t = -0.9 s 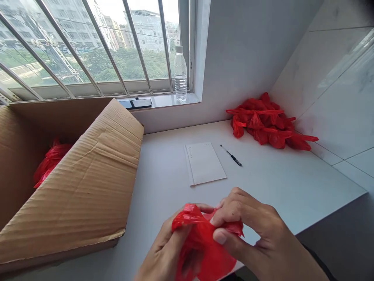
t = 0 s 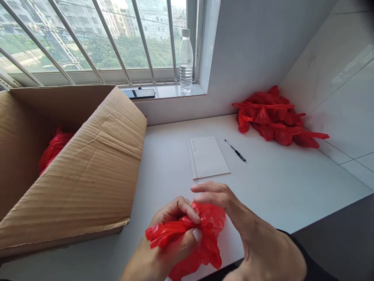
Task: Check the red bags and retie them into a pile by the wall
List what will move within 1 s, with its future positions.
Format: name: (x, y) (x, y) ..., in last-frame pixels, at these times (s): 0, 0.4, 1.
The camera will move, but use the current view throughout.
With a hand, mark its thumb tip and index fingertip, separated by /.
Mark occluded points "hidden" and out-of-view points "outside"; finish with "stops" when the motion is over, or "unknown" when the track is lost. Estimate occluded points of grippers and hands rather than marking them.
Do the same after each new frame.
red plastic bag: (196, 238) (197, 241) (201, 232)
left hand: (202, 228)/(195, 226) (189, 215)/(197, 208) (175, 239)/(182, 212)
right hand: outside/(194, 206) (200, 207)/(190, 202) (219, 192)/(217, 198)

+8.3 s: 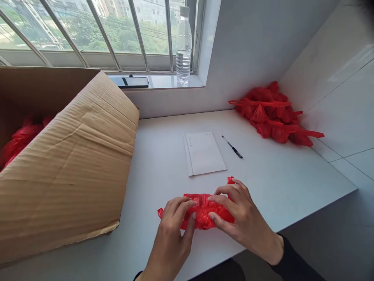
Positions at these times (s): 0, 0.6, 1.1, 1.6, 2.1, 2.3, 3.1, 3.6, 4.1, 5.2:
red plastic bag: (202, 211) (207, 212) (200, 217) (199, 215) (197, 218) (194, 215) (198, 211) (201, 210) (201, 209) (193, 218)
left hand: (193, 215)/(199, 205) (201, 226)/(204, 231) (188, 227)/(195, 205) (196, 229)/(212, 205) (188, 221)/(194, 199) (198, 230)/(202, 207) (192, 228)/(202, 220) (174, 215)/(178, 214) (187, 212)/(189, 216) (170, 208)/(173, 209)
right hand: (217, 212)/(212, 202) (223, 229)/(222, 228) (225, 222)/(224, 221) (208, 228)/(207, 231) (221, 210)/(207, 197) (223, 204)/(207, 194) (223, 221)/(215, 245) (225, 212)/(224, 215) (226, 207)/(224, 209) (225, 204)/(228, 213)

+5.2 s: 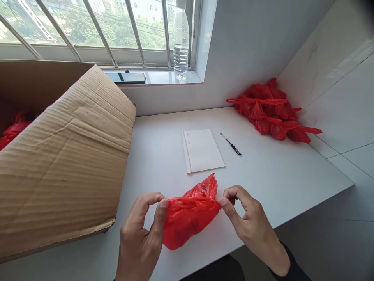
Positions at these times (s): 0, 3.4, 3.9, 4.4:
red plastic bag: (190, 215) (192, 227) (188, 225) (190, 225)
left hand: (166, 205)/(169, 206) (178, 201)/(175, 219) (177, 203)/(174, 217) (168, 218)/(136, 181)

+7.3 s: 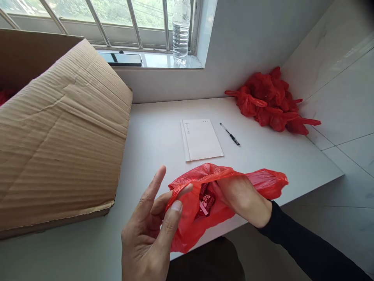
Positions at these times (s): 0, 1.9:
red plastic bag: (196, 205) (203, 206)
right hand: (212, 183)/(213, 189) (228, 198)/(212, 186)

